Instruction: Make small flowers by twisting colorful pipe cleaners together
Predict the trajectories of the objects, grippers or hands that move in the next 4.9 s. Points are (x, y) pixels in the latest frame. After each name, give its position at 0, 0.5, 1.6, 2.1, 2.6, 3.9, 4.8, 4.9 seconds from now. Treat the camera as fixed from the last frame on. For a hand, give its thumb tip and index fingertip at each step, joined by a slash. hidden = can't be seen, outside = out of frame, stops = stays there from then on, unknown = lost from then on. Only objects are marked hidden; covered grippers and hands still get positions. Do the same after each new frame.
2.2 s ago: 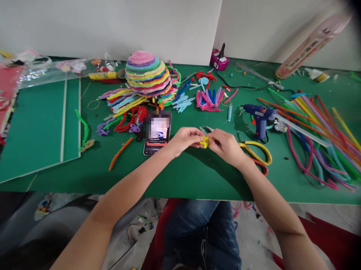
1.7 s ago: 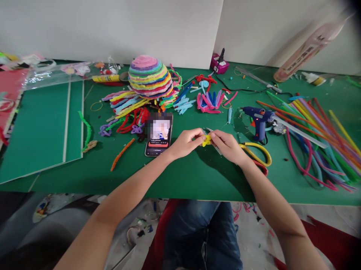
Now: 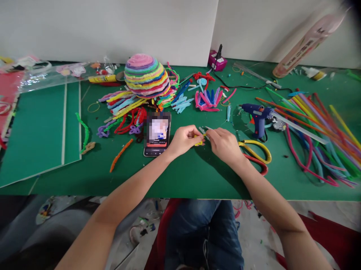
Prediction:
yellow pipe cleaner flower: (200, 142) (201, 133) (201, 137) (198, 132) (200, 135) (203, 138) stops
left hand: (205, 138)/(200, 138) (198, 121)/(201, 128) (204, 135)/(202, 135) (201, 128)/(198, 132) (201, 135)/(201, 136) stops
right hand: (210, 135)/(207, 138) (216, 131)/(212, 133) (206, 137)/(202, 137) (205, 140)/(203, 140) (207, 137)/(207, 138) (206, 136)/(206, 138) (208, 137)/(201, 135) (207, 140)/(202, 136)

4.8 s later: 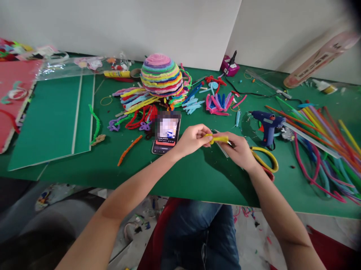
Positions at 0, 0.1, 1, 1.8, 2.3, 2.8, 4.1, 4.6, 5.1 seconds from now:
yellow pipe cleaner flower: (214, 139) (215, 139) (215, 137) (211, 140) (213, 138) (212, 138) (205, 128) (207, 131) (205, 134)
left hand: (213, 138)/(211, 137) (214, 138)/(212, 137) (212, 138)/(213, 139) (213, 138)/(212, 138) (214, 130)/(212, 133) (212, 130)/(212, 133) (205, 124)/(203, 131) (207, 129)/(206, 135) (206, 128)/(200, 136)
right hand: (218, 141)/(211, 137) (216, 143)/(212, 139) (217, 140)/(218, 145) (214, 138)/(214, 142) (215, 138)/(216, 141) (213, 141)/(214, 142) (207, 149)/(209, 152) (207, 146)/(208, 147) (210, 145)/(208, 147)

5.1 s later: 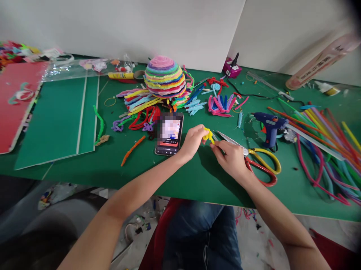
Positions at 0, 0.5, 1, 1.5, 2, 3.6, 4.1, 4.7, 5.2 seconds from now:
yellow pipe cleaner flower: (208, 136) (209, 138) (208, 140) (210, 139) (208, 141) (200, 131) stops
long yellow pipe cleaner: (352, 135) (352, 135) (352, 135) (352, 135) (352, 135) (352, 135) (289, 141) (243, 145) (237, 131)
left hand: (209, 130)/(203, 137) (216, 131)/(204, 146) (215, 134)/(204, 148) (219, 130)/(207, 149) (219, 135)/(204, 151) (224, 146)/(214, 153) (221, 146)/(213, 152) (211, 124)/(218, 117) (196, 114)/(204, 118)

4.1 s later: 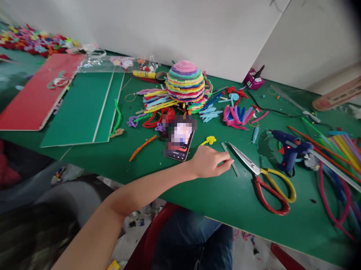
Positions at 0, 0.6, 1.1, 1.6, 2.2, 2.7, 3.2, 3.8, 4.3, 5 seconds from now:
long yellow pipe cleaner: (328, 183) (263, 170) (256, 153) (282, 181) (295, 170) (285, 168) (307, 165) (293, 157) (312, 158) (288, 156)
translucent glue stick: (231, 159) (231, 159) (231, 159) (231, 159) (231, 159) (231, 159) (231, 159) (237, 166) (240, 169) (238, 181)
left hand: (232, 160)/(221, 164) (225, 136)/(234, 130) (211, 124)/(219, 129) (224, 139)/(236, 141) (222, 135)/(232, 136) (218, 133)/(227, 127) (219, 150)/(228, 151) (224, 158)/(223, 154) (225, 165)/(235, 161) (234, 182)/(225, 168)

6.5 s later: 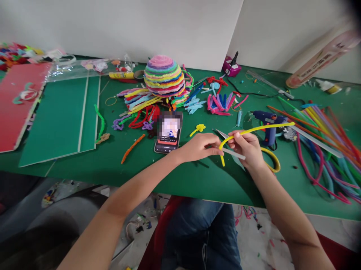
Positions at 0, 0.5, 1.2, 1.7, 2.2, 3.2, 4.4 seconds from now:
long yellow pipe cleaner: (251, 130) (249, 165) (285, 167) (268, 167) (270, 126) (255, 156) (224, 135)
translucent glue stick: (231, 153) (222, 126) (225, 154) (225, 131) (232, 154) (227, 130) (228, 143)
left hand: (228, 153)/(216, 152) (218, 130)/(212, 136) (217, 150)/(213, 152) (220, 135)/(218, 137) (224, 154)/(222, 153) (220, 132)/(220, 136) (223, 141)/(221, 140)
right hand: (234, 133)/(228, 136) (222, 144)/(218, 141) (225, 147)/(221, 148) (223, 143)/(220, 143) (227, 140)/(227, 142) (223, 142)/(222, 142) (221, 138)/(227, 146)

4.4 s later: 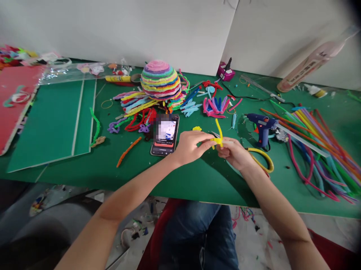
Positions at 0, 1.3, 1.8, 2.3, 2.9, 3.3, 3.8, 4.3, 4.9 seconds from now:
long yellow pipe cleaner: (219, 137) (212, 136) (214, 139) (214, 137) (212, 137) (213, 138) (212, 135) (215, 147) (215, 143)
translucent glue stick: (222, 145) (218, 131) (218, 135) (214, 133) (207, 140) (207, 141) (216, 130) (220, 148) (218, 144)
left hand: (218, 142)/(216, 142) (218, 138)/(211, 141) (216, 139)/(216, 140) (213, 137)/(212, 139) (215, 135)/(210, 135) (213, 134)/(210, 135) (209, 129)/(213, 133) (215, 147)/(216, 149) (212, 145)/(213, 144)
right hand: (216, 140)/(222, 148) (214, 144)/(211, 138) (216, 144)/(215, 148) (216, 142)/(216, 140) (214, 141)/(213, 141) (216, 140)/(215, 141) (220, 139)/(219, 140) (220, 144)/(216, 145) (217, 143)/(216, 142)

